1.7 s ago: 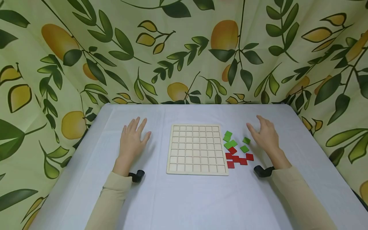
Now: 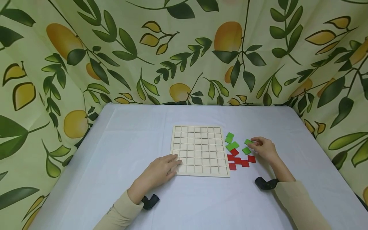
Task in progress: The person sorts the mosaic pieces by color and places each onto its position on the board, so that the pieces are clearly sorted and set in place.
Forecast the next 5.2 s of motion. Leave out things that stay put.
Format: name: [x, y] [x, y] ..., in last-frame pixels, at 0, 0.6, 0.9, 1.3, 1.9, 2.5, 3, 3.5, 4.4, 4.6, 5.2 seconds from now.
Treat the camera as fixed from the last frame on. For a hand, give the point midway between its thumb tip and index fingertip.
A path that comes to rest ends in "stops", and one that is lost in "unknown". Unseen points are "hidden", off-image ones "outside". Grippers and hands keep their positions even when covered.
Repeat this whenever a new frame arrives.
green square tile: [248, 142] [249, 143] [246, 142] [237, 141] [226, 140] [215, 141] [209, 142] [200, 144] [189, 143] [187, 142] [182, 140]
left hand: [180, 168] [179, 176] [180, 179] [181, 175] [183, 174] [185, 176] [185, 177] [188, 177] [186, 170] stops
right hand: [254, 143] [255, 146] [252, 145] [242, 143] [231, 142] [219, 143] [213, 144] [205, 146] [193, 145] [191, 144] [185, 142]

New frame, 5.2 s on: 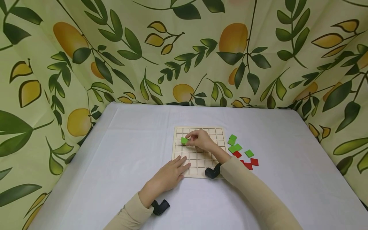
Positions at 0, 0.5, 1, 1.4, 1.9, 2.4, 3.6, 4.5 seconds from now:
right hand: [187, 143] [184, 142] [182, 143] [182, 143] [182, 142] [184, 144] [210, 147] [234, 149]

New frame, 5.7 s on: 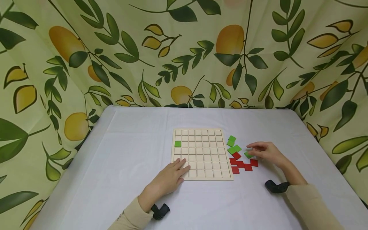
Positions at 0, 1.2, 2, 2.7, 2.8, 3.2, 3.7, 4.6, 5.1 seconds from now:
green square tile: [248, 155] [248, 155] [248, 154] [245, 152] [244, 151] [241, 151] [235, 148] [229, 146] [225, 147]
right hand: [251, 151] [254, 155] [254, 155] [250, 153] [249, 153] [247, 152] [240, 150] [234, 149] [229, 149]

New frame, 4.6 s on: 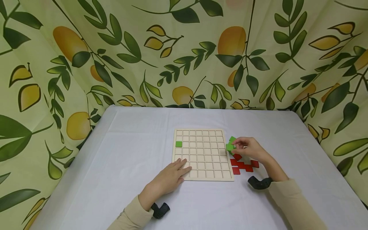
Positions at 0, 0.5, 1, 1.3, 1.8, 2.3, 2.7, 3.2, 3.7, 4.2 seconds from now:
green square tile: [230, 147] [226, 147] [222, 146] [220, 147] [217, 146] [215, 146] [211, 146] [208, 145] [204, 145] [200, 144]
right hand: [235, 150] [230, 149] [226, 148] [225, 149] [222, 149] [219, 148] [216, 148] [212, 148] [208, 146] [204, 147]

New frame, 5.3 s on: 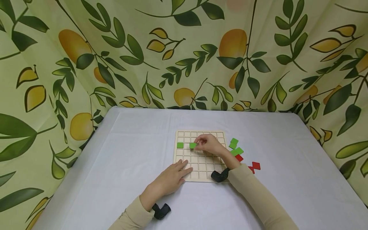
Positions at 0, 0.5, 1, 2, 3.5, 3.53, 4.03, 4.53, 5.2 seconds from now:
right hand: [196, 148] [192, 147] [191, 146] [190, 147] [193, 146] [193, 147] [196, 148] [200, 149] [207, 152]

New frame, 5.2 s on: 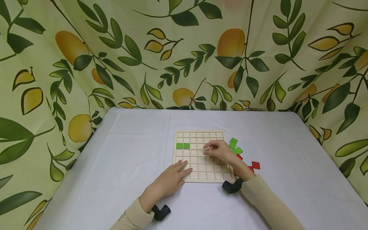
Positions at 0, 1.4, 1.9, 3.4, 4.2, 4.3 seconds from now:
right hand: [206, 152] [227, 150] [236, 150] [243, 151] stops

